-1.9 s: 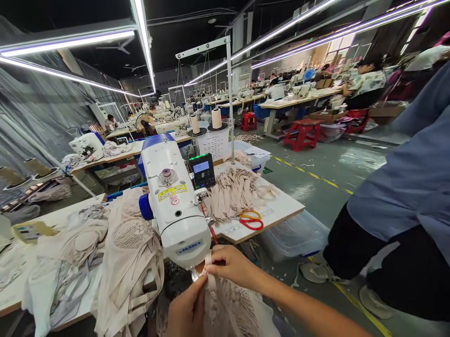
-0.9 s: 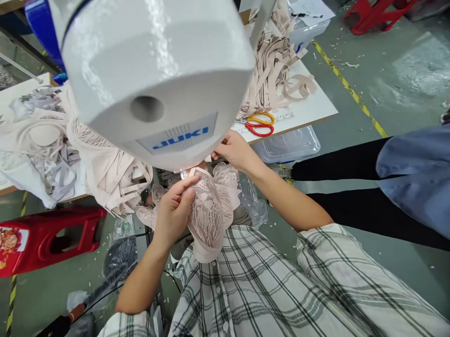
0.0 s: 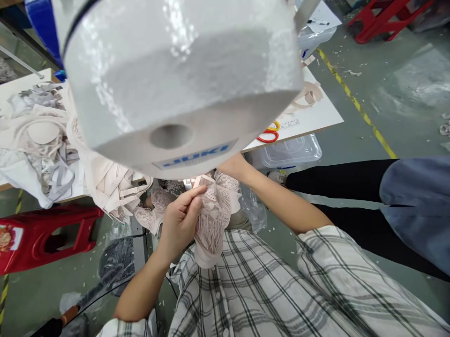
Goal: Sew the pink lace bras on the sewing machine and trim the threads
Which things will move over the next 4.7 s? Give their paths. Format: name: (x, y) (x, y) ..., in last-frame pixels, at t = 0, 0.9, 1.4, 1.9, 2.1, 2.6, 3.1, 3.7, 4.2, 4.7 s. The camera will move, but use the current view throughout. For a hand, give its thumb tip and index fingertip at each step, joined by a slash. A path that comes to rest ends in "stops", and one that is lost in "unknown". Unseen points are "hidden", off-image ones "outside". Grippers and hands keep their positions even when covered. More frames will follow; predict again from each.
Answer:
pink lace bra: (214, 213) (213, 208) (213, 209) (213, 206) (215, 207) (215, 206) (214, 201) (209, 202) stops
left hand: (200, 198)/(205, 187) (197, 186)/(203, 177) (197, 185)/(203, 178) (198, 184)/(203, 178) (197, 185)/(202, 178) (198, 183)/(202, 178) (195, 193)/(199, 185) (187, 193)/(191, 186) (183, 193)/(185, 183) (189, 186)/(192, 178)
right hand: (198, 152)/(205, 155) (200, 152)/(207, 155) (200, 151)/(206, 154) (199, 152)/(204, 155) (198, 152)/(204, 154) (198, 152)/(203, 155) (199, 150)/(199, 150) (195, 151)/(196, 151) (194, 151)/(192, 151) (200, 149)/(199, 148)

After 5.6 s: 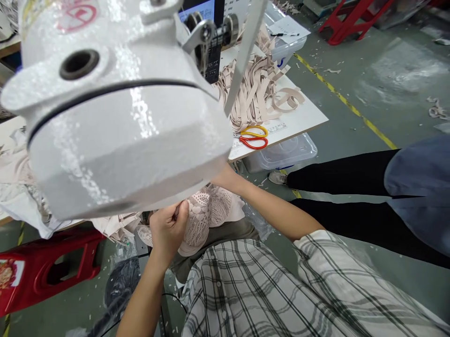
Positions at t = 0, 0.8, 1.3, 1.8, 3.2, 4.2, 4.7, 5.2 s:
pink lace bra: (204, 215) (208, 215) (204, 212) (203, 214) (251, 234) (222, 219) (213, 226) (230, 209)
left hand: (185, 203)/(187, 195) (182, 206)/(185, 197) (175, 206)/(177, 198) (173, 204)/(174, 199) (237, 247)/(232, 256) (213, 229)/(212, 228) (198, 231)/(204, 225) (204, 233)/(208, 230)
right hand: (192, 166)/(189, 166) (191, 166)/(192, 167) (192, 166)/(191, 168) (187, 168)/(188, 169) (276, 158)/(285, 161) (219, 228)/(216, 222) (218, 217)/(218, 219) (218, 241)/(214, 244)

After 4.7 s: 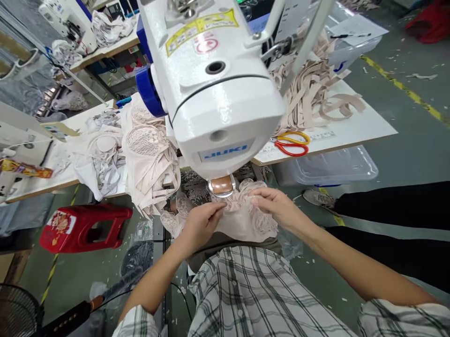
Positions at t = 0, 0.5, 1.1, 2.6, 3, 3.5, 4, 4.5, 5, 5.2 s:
pink lace bra: (239, 213) (259, 202) (270, 197) (256, 215) (256, 215) (253, 214) (244, 207) (241, 206) (243, 201) (247, 199)
left hand: (224, 214)/(231, 211) (230, 216)/(235, 214) (239, 212)/(233, 215) (231, 210)/(235, 209) (234, 208)/(236, 207) (235, 206)/(235, 209) (211, 196)/(222, 188) (212, 194)/(221, 184) (215, 192)/(225, 184) (222, 193)/(226, 181)
right hand: (246, 206)/(245, 210) (243, 227)/(237, 229) (242, 224)/(243, 226) (246, 196)/(241, 198) (246, 205)/(245, 213) (243, 207)/(237, 208) (233, 181)/(238, 189) (234, 186)/(228, 179) (239, 190)/(235, 172) (241, 182)/(228, 174)

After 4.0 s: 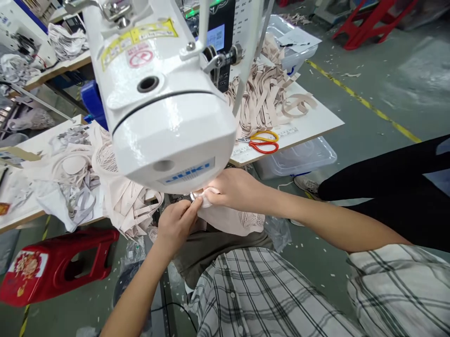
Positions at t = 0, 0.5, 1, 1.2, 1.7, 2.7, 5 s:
pink lace bra: (226, 215) (223, 215) (225, 209) (228, 206) (231, 200) (230, 200) (262, 206)
left hand: (193, 209)/(203, 198) (193, 207)/(202, 194) (196, 204)/(205, 193) (203, 204)/(206, 191) (204, 201)/(203, 191) (201, 203)/(203, 191) unknown
right hand: (211, 189)/(218, 197) (213, 195)/(207, 188) (219, 197)/(213, 179) (219, 189)/(206, 183) (213, 179)/(201, 177) (216, 180)/(205, 171) (203, 217)/(202, 207)

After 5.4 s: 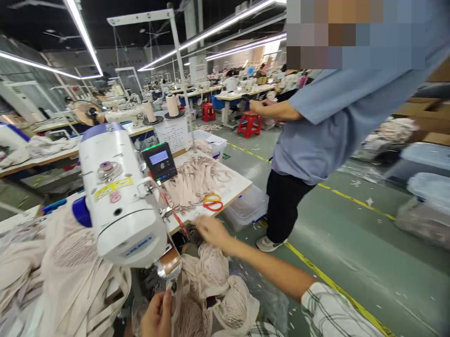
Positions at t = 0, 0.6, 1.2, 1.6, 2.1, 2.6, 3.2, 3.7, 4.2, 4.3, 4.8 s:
pink lace bra: (211, 295) (193, 300) (188, 302) (181, 302) (185, 296) (192, 296) (206, 286) (208, 283) (209, 280) (203, 276) (191, 267)
red and yellow scissors: (210, 202) (220, 226) (198, 302) (205, 308) (198, 305) (221, 260) (213, 207) stops
left hand: (171, 291)/(173, 304) (168, 296)/(175, 298) (170, 300)/(176, 305) (163, 290)/(167, 305) (164, 291)/(167, 302) (154, 298)/(156, 291) (170, 293)/(167, 301) unknown
right hand: (197, 229)/(191, 227) (220, 232)/(216, 221) (202, 308)/(192, 293) (210, 319)/(197, 296) (198, 309)/(188, 295) (217, 261)/(212, 253) (205, 229)/(203, 226) unknown

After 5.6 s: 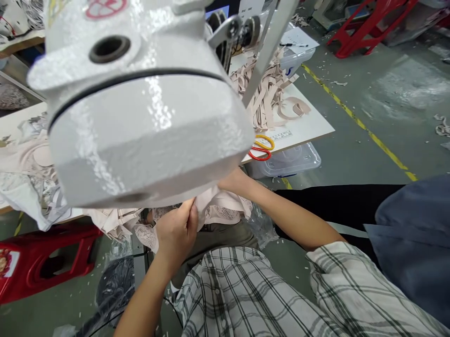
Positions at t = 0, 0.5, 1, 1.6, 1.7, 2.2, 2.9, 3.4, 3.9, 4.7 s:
pink lace bra: (219, 202) (222, 204) (220, 203) (219, 205) (219, 205) (216, 212) (217, 230) (218, 241) (208, 245) (236, 241)
pink bra strap: hidden hidden hidden hidden hidden hidden (230, 245) (231, 233) hidden hidden
left hand: (193, 208)/(195, 197) (193, 208)/(195, 196) (193, 211)/(195, 201) (189, 214)/(191, 205) (189, 215)/(191, 206) (186, 215)/(182, 203) (199, 234)/(201, 236) (213, 258)/(215, 272) (200, 257)/(206, 255) (239, 245)/(235, 236)
right hand: (196, 171)/(197, 169) (196, 170)/(198, 169) (198, 171)/(199, 171) (199, 173)/(199, 174) (199, 173)/(199, 174) (206, 179)/(207, 180) (221, 268)/(218, 273) (238, 219)/(224, 215) unknown

